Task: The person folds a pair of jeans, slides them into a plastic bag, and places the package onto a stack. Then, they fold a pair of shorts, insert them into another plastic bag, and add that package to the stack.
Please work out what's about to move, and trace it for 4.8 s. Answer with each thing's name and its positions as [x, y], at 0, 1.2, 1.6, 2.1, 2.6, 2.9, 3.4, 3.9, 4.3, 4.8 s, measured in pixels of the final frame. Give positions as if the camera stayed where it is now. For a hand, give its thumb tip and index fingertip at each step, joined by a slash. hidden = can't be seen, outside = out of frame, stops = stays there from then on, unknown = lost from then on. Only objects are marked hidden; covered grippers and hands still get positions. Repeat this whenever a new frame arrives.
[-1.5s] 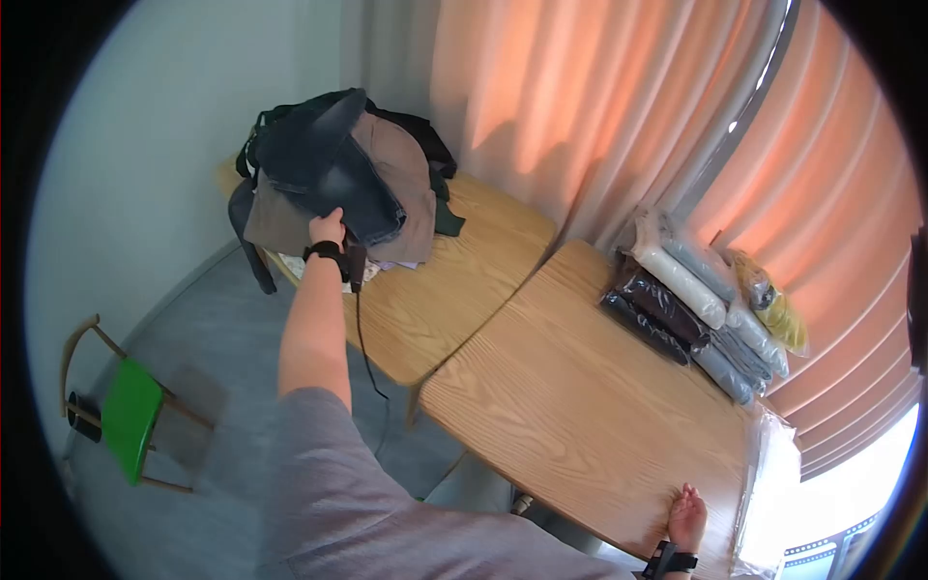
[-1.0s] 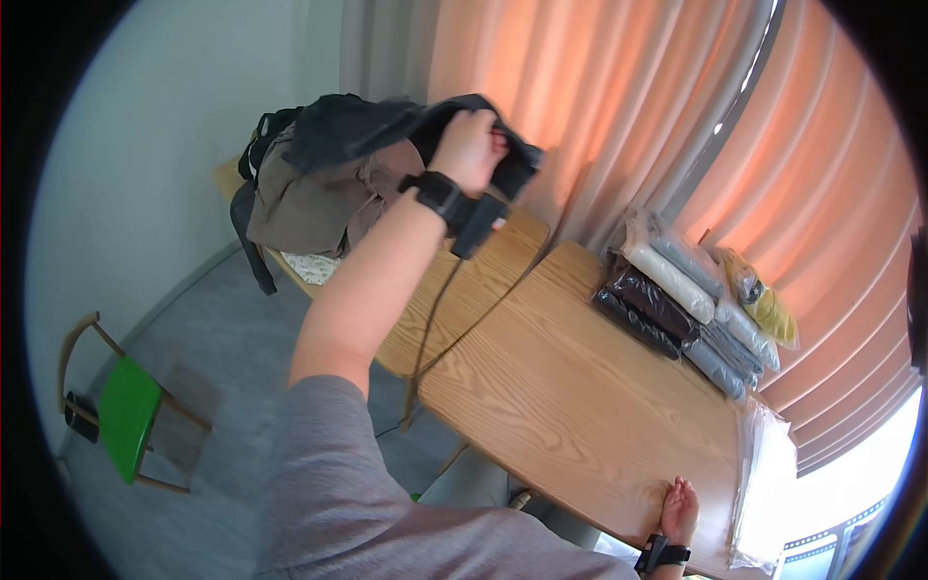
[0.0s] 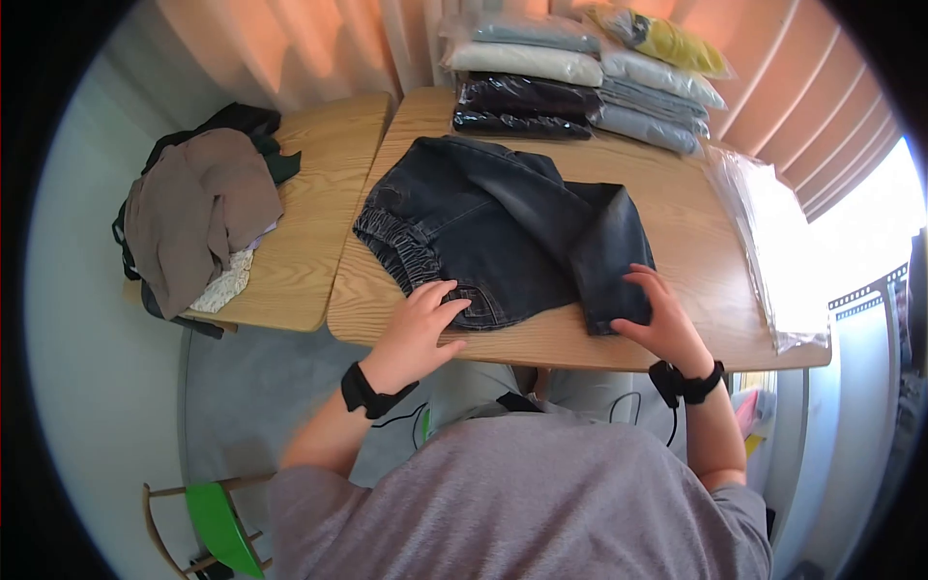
dark denim jeans: [500, 232] [508, 278] [528, 246] [522, 254] [504, 288] [498, 294] [526, 218] [470, 241] [513, 256] [547, 285]
left hand: [459, 340]/[465, 302] [392, 352]/[405, 337] [391, 351]/[405, 337] [386, 354]/[409, 329] [327, 355]/[341, 333] [322, 366]/[340, 337] [286, 265]/[291, 264] [316, 304]/[303, 292] [330, 288]/[312, 254] [371, 221]/[365, 190]
right hand: [620, 324]/[636, 276] [596, 319]/[604, 326] [766, 150]/[761, 143] [691, 375]/[694, 333] [690, 385]/[704, 339] [693, 375]/[696, 343] [725, 145]/[716, 143] [611, 169]/[632, 168] [705, 193]/[696, 194] [721, 319]/[723, 323]

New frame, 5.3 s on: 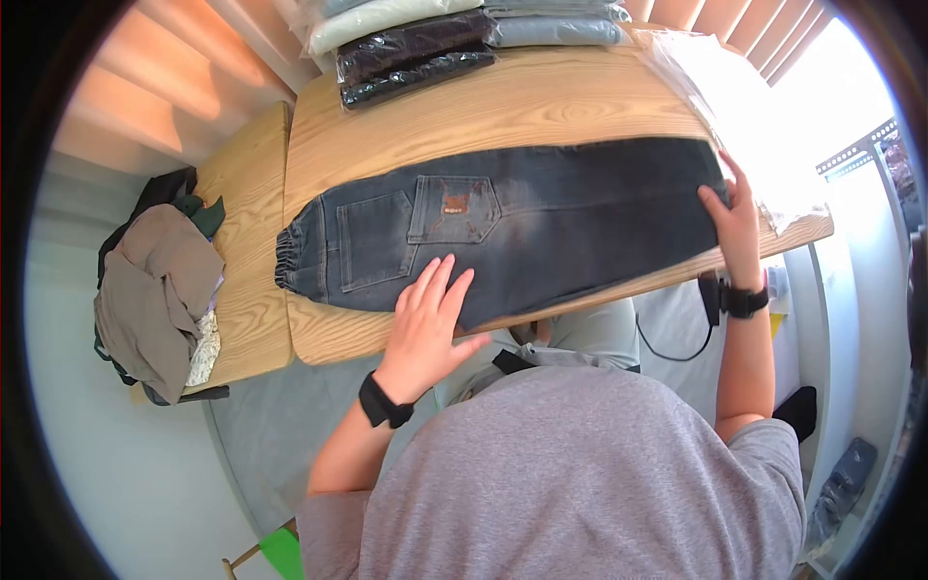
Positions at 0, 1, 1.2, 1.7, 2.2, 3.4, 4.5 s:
dark denim jeans: [493, 225] [484, 227] [483, 221] [483, 221] [494, 217] [492, 219] [515, 214]
left hand: [480, 337]/[470, 274] [451, 312]/[450, 295] [451, 295]/[447, 280] [443, 264]/[439, 252] [483, 306]/[487, 266] [486, 309]/[488, 264] unknown
right hand: [700, 189]/[714, 153] [560, 285]/[547, 271] [590, 269]/[585, 255] [583, 235]/[591, 234] [659, 250]/[655, 232] [706, 216]/[705, 218] [704, 222]/[706, 218]

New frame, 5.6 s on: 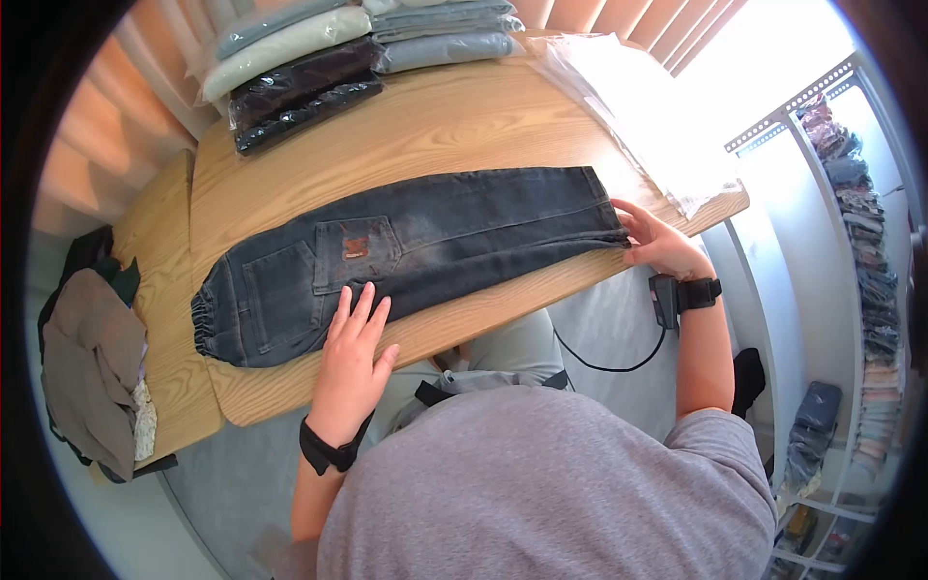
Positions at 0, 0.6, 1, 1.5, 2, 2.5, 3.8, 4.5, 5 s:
dark denim jeans: [406, 244] [407, 243] [377, 251] [341, 264] [331, 265] [335, 263] [332, 268] [411, 221] [411, 230]
right hand: [627, 259]/[608, 204] [612, 191]/[614, 197] [532, 150]/[537, 142] [407, 277]/[394, 250] [393, 284]/[373, 258] [491, 263]/[456, 214] [382, 298]/[361, 249] [391, 297]/[373, 255] [506, 181]/[504, 199]

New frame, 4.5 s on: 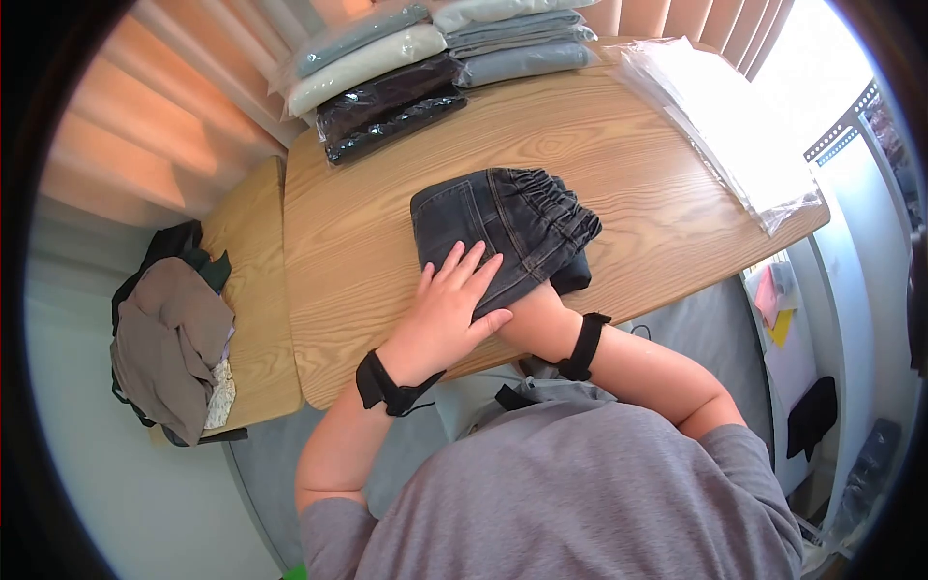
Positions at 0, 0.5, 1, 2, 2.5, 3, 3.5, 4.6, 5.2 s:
dark denim jeans: [500, 232] [502, 239] [490, 231] [506, 249] [678, 257] [625, 221] [625, 221] [625, 221] [628, 212]
clear plastic bag: hidden hidden hidden hidden hidden [765, 138] [746, 126] [728, 118] [503, 258]
left hand: [501, 318]/[492, 258] [469, 320]/[490, 263] [553, 367]/[569, 309] [505, 352]/[496, 309] [646, 149]/[638, 178] [704, 114]/[697, 121] [690, 108]/[689, 114] [668, 85]/[663, 80] [384, 288]/[380, 284]
right hand: [477, 303]/[462, 263] [588, 197]/[588, 214] [529, 184]/[525, 191] [568, 243]/[546, 235] [743, 297]/[734, 284] [726, 210]/[724, 211] [761, 179]/[755, 180] [786, 160]/[780, 162] [722, 218]/[702, 234]

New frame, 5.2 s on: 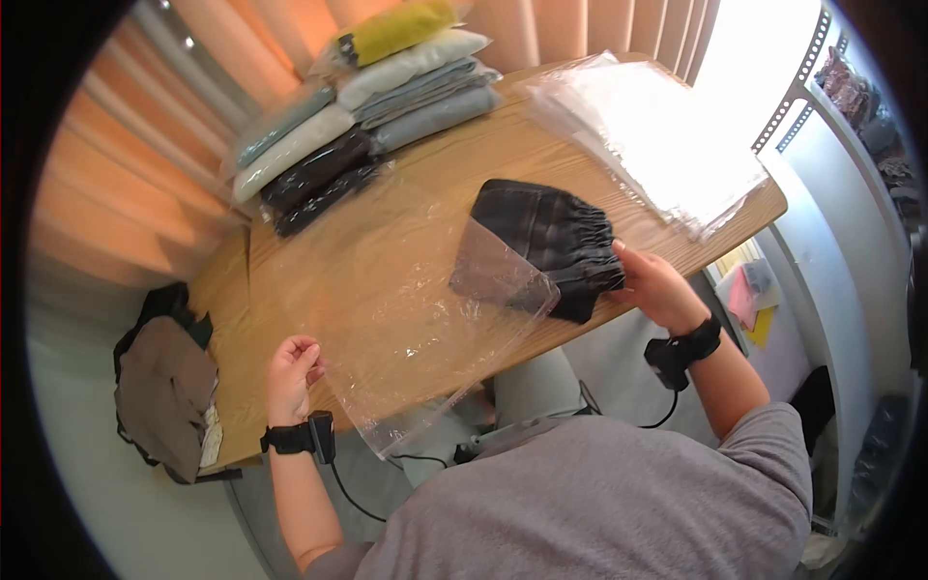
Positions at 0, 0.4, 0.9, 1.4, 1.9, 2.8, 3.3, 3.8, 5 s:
dark denim jeans: [536, 249] [529, 241] [639, 191] [599, 259] [509, 371] [470, 334] [470, 340] [449, 321] [475, 288]
clear plastic bag: [413, 312] [371, 328] [410, 318] [394, 308] [370, 311] [375, 311] [366, 307] [379, 292] [431, 273]
left hand: [313, 346]/[311, 342] [302, 367]/[296, 357] [447, 432]/[443, 391] [470, 418]/[446, 372] [383, 385]/[373, 335] [387, 388]/[388, 338] [390, 384]/[389, 341] [409, 394]/[414, 349] [438, 391]/[431, 400]
right hand: [618, 243]/[604, 261] [573, 234]/[565, 235] [689, 217]/[674, 200] [681, 293]/[657, 276] [570, 350]/[541, 342] [526, 347]/[501, 342] [495, 331]/[487, 335] [484, 325]/[473, 318] [500, 312]/[488, 301]

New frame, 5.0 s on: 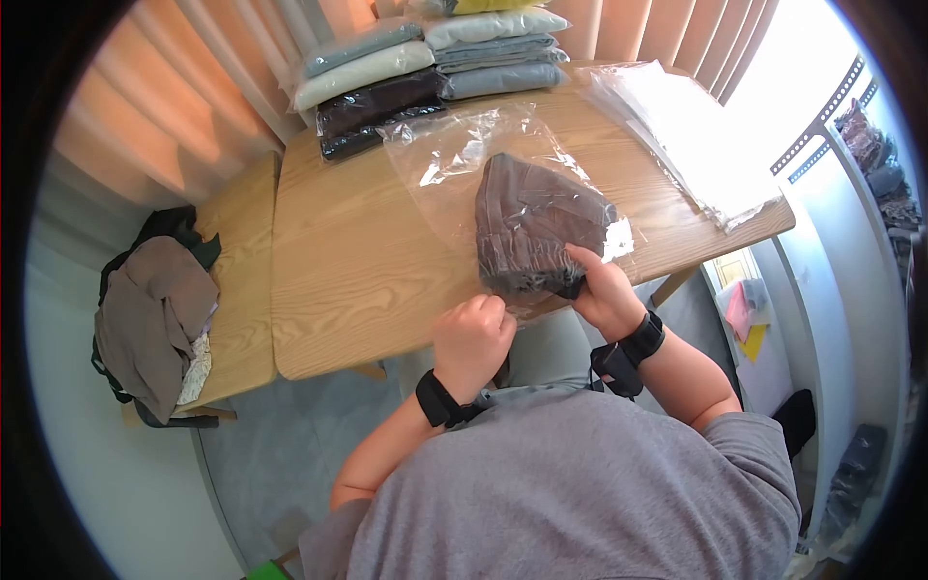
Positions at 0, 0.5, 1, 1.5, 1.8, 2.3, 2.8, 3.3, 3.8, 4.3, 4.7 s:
dark denim jeans: [539, 225] [515, 200] [468, 183] [407, 180] [411, 182] [412, 194] [414, 200] [421, 221] [412, 197] [439, 238] [440, 236]
clear plastic bag: [500, 203] [511, 225] [494, 222] [448, 222] [451, 236] [445, 259] [446, 267] [448, 288] [435, 252] [413, 151] [406, 154]
left hand: [499, 313]/[491, 321] [520, 330]/[506, 339] [481, 338]/[460, 355] [461, 342]/[444, 356] [422, 359]/[401, 374] [332, 274]/[355, 296] [352, 288]/[356, 305] [352, 348]/[336, 304] [310, 256]/[325, 247] [281, 198]/[306, 205] [292, 200]/[323, 200]
right hand: [567, 246]/[554, 237] [530, 231]/[509, 225] [474, 210]/[459, 212] [408, 212]/[397, 215] [407, 255]/[400, 246] [533, 197]/[531, 205] [544, 201]/[546, 224] [566, 258]/[556, 245] [537, 166]/[517, 158] [524, 95]/[496, 102] [494, 113]/[472, 137]

